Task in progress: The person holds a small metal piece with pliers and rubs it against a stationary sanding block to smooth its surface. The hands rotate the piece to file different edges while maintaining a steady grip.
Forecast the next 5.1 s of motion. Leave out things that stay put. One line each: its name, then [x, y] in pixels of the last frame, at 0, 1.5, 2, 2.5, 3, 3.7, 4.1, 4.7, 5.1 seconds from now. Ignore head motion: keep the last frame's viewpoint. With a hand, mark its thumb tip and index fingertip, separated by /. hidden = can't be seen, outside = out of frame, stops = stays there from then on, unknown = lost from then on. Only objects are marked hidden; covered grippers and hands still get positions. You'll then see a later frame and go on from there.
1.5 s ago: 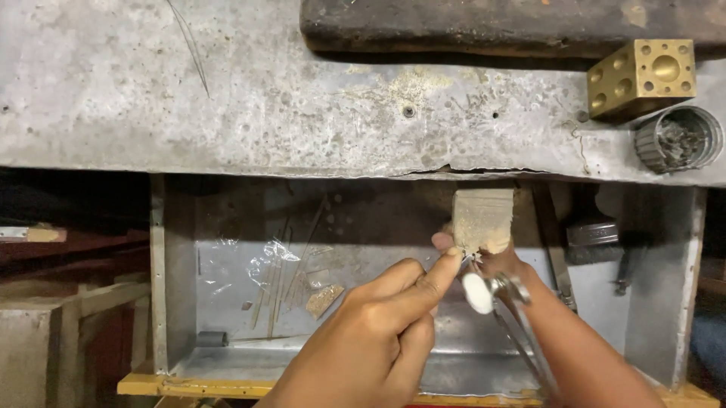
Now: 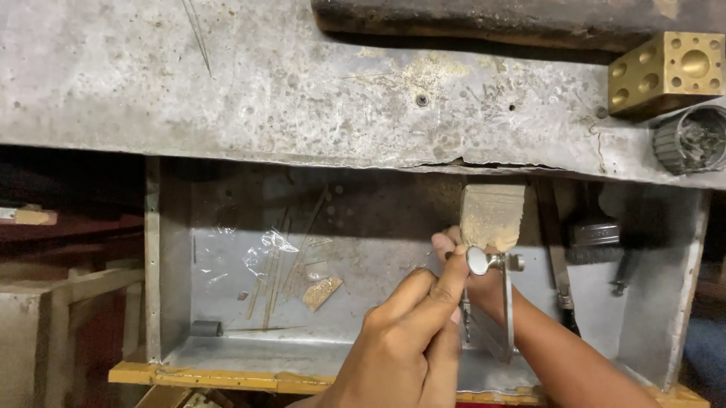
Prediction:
metal jeweler's saw: [508, 300] [513, 291] [520, 305] [538, 326] [509, 291] [532, 315] [526, 309] [503, 288] [506, 283]
right hand: [434, 238]/[463, 260] [438, 234]/[467, 257] [439, 233]/[471, 254] [461, 240]/[470, 256] [436, 235]/[465, 258] [440, 228]/[473, 253] [440, 230]/[474, 250] [436, 238]/[464, 263] [436, 238]/[464, 263]

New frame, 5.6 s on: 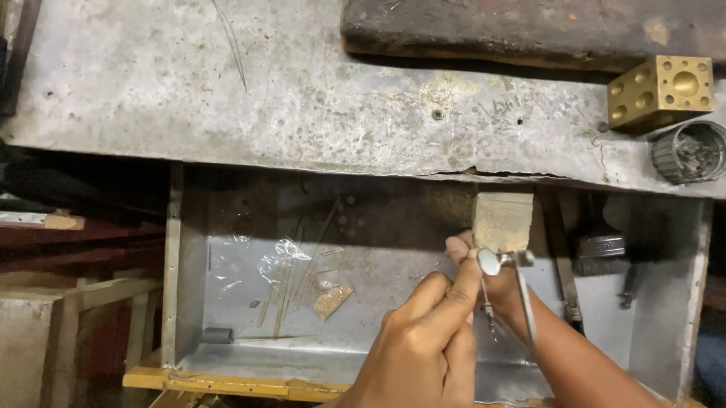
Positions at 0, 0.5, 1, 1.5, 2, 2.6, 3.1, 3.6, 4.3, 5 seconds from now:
metal jeweler's saw: [525, 297] [566, 317] [529, 290] [512, 281] [516, 289] [520, 281] [647, 356] [652, 357] [531, 305] [540, 314]
small metal jewelry piece: hidden [486, 250] hidden hidden hidden hidden [508, 288] [512, 285] [497, 270] [482, 254]
left hand: [466, 314]/[481, 246] [461, 314]/[482, 244] [463, 314]/[482, 245] [462, 315]/[485, 253] [461, 313]/[481, 254] [461, 314]/[483, 257] [465, 338]/[508, 284] [477, 336]/[508, 281] [458, 318]/[480, 250] [455, 321]/[481, 254]
right hand: [447, 243]/[478, 265] [449, 239]/[464, 252] [451, 230]/[462, 251] [450, 241]/[473, 266] [447, 246]/[476, 266] [452, 256]/[472, 273] [505, 279]/[502, 291] [520, 270]/[506, 290] [449, 249]/[472, 270] [443, 245]/[474, 260]

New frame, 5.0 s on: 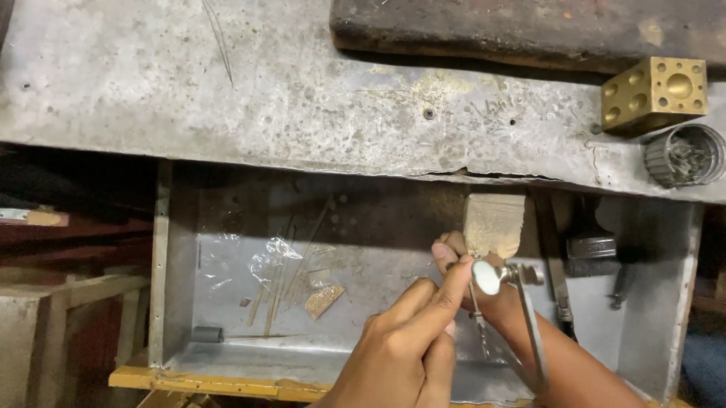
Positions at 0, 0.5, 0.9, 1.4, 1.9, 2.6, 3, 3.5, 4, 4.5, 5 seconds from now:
metal jeweler's saw: [530, 317] [555, 331] [549, 334] [522, 321] [528, 332] [508, 316] [514, 325] [536, 340] [558, 329] [537, 323] [547, 336]
left hand: [443, 325]/[470, 257] [446, 324]/[472, 256] [445, 324]/[470, 255] [439, 327]/[468, 253] [436, 324]/[469, 253] [437, 321]/[470, 254] [436, 321]/[471, 256] [440, 318]/[473, 253] [452, 319]/[473, 256] [456, 318]/[474, 251] [450, 319]/[475, 254]
right hand: [435, 247]/[465, 263] [443, 248]/[474, 255] [461, 246]/[466, 256] [430, 247]/[464, 265] [432, 245]/[464, 260] [443, 253]/[466, 261] [441, 246]/[471, 259] [436, 241]/[473, 256] [445, 238]/[465, 270] stops

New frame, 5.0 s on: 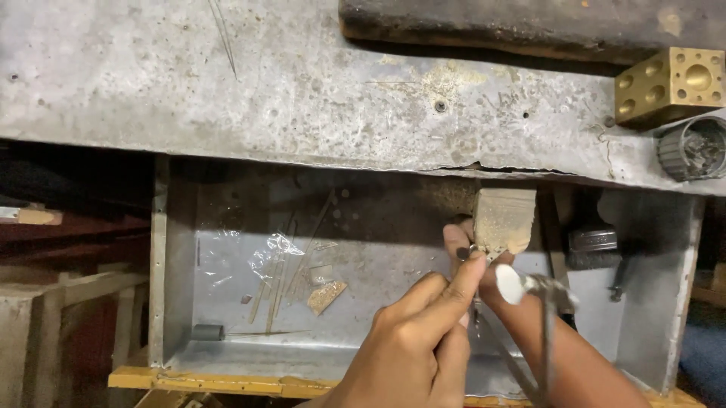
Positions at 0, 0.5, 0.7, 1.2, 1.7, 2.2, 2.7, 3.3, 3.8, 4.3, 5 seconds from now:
metal jeweler's saw: [548, 329] [536, 317] [537, 331] [525, 308] [509, 298] [555, 341] [510, 296] [549, 315] [554, 321] [561, 322] [549, 321]
small metal jewelry piece: [475, 252] [476, 253] [479, 252] [478, 252] [476, 249] [490, 250] [495, 256] [488, 257] [486, 256] [486, 254] [477, 251]
right hand: [448, 232]/[472, 254] [444, 230]/[468, 248] [442, 232]/[472, 251] [438, 226]/[475, 245] [438, 229]/[472, 249] [445, 231]/[470, 243] [437, 236]/[480, 242] [446, 226]/[477, 266] [447, 227]/[471, 264] [450, 227]/[477, 267] [477, 246]/[474, 259]

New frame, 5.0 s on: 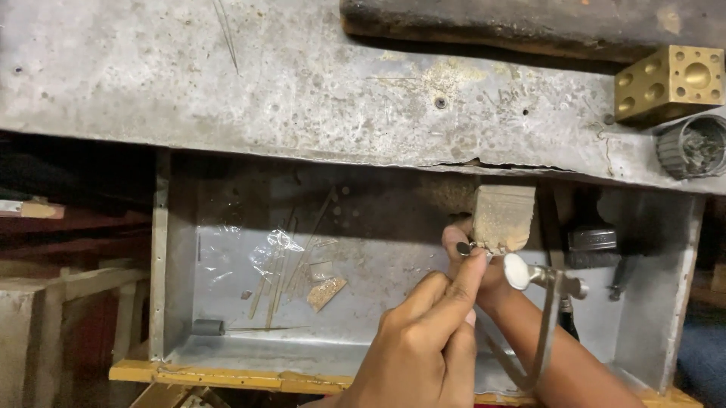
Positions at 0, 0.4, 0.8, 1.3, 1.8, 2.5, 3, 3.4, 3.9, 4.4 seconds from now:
metal jeweler's saw: [548, 320] [582, 363] [600, 338] [622, 366] [585, 342] [541, 317] [571, 343] [574, 339] [570, 343] [577, 363]
small metal jewelry piece: [476, 248] [483, 264] [502, 252] [510, 255] [508, 249] [501, 247] [516, 246] [513, 252] stops
left hand: [467, 316]/[482, 244] [467, 326]/[491, 268] [485, 314]/[508, 248] [484, 317]/[509, 255] [485, 312]/[508, 242] [484, 307]/[506, 243] [490, 309]/[511, 246] [489, 309]/[507, 247] [486, 311]/[509, 251] [484, 311]/[508, 253]
right hand: [477, 245]/[474, 258] [465, 239]/[466, 253] [519, 233]/[470, 232] [469, 240]/[487, 265] [492, 231]/[495, 243] [491, 238]/[490, 245] [504, 230]/[493, 240] [507, 226]/[487, 229] [471, 238]/[495, 255] [489, 238]/[494, 248]

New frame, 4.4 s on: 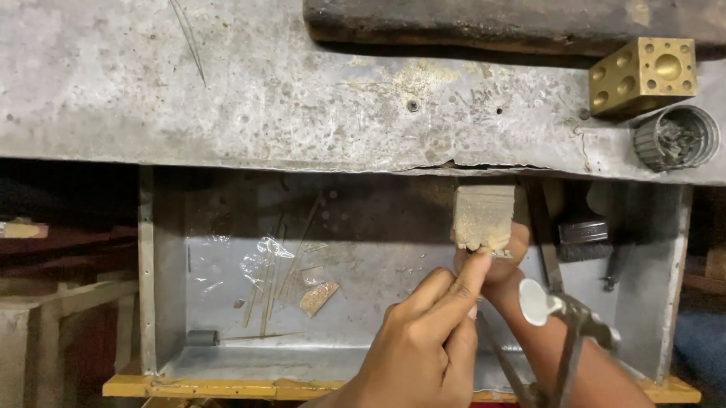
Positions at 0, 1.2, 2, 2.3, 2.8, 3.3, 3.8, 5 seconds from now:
metal jeweler's saw: [568, 357] [535, 335] [520, 314] [533, 314] [535, 320] [525, 295] [538, 319] [497, 301]
small metal jewelry piece: [489, 252] [459, 254] [455, 251] [454, 251] [452, 254] [446, 257] [454, 256] [459, 255]
left hand: [463, 310]/[486, 252] [441, 312]/[458, 252] [445, 316]/[460, 251] [444, 319]/[457, 249] [441, 320]/[458, 252] [441, 322]/[455, 255] [439, 322]/[460, 252] [439, 321]/[461, 258]
right hand: [477, 235]/[482, 244] [434, 227]/[467, 252] [436, 227]/[460, 254] [435, 225]/[459, 251] [449, 237]/[469, 248] [435, 232]/[455, 244] [433, 228]/[453, 253] [425, 234]/[458, 246]

